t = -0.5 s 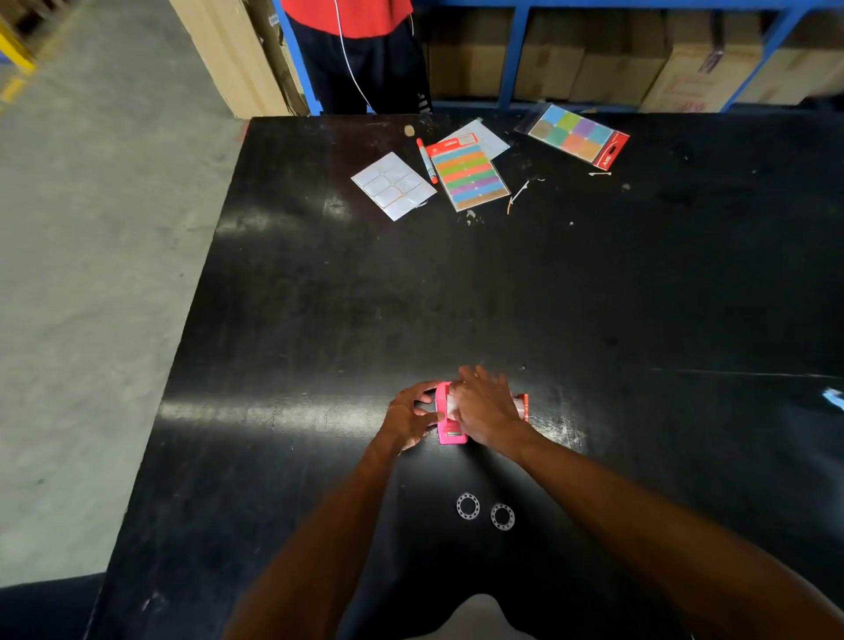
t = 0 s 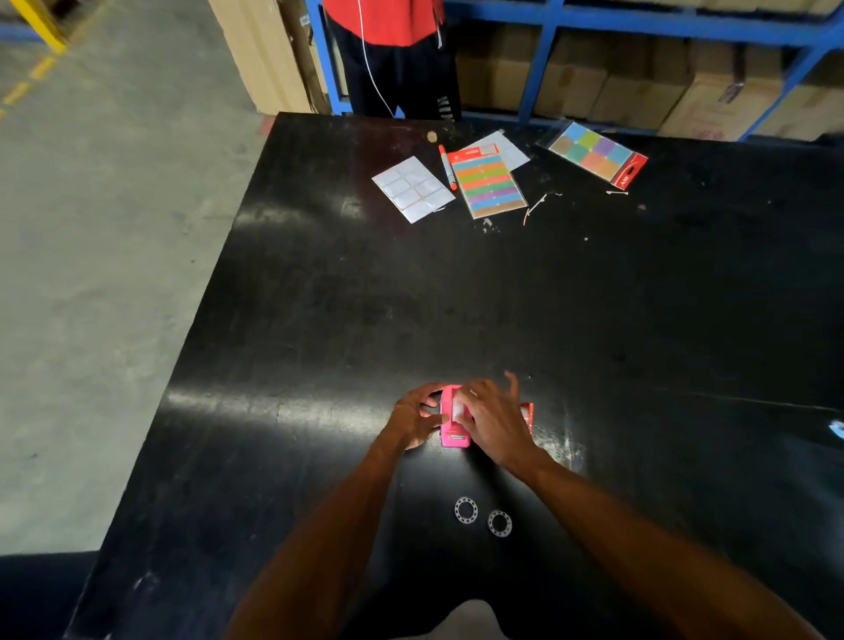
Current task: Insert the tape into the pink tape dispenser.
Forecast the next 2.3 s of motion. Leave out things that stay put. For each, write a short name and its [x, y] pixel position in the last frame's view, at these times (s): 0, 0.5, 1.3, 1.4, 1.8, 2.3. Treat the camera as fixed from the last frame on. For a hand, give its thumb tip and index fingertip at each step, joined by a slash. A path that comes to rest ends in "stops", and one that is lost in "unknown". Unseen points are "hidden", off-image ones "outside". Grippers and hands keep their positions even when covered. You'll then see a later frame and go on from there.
right hand: [462, 418]/[460, 403] [465, 403]/[463, 409] [457, 449]/[461, 447] [458, 450]/[460, 449] [464, 459]/[464, 457] [460, 465]/[460, 475]

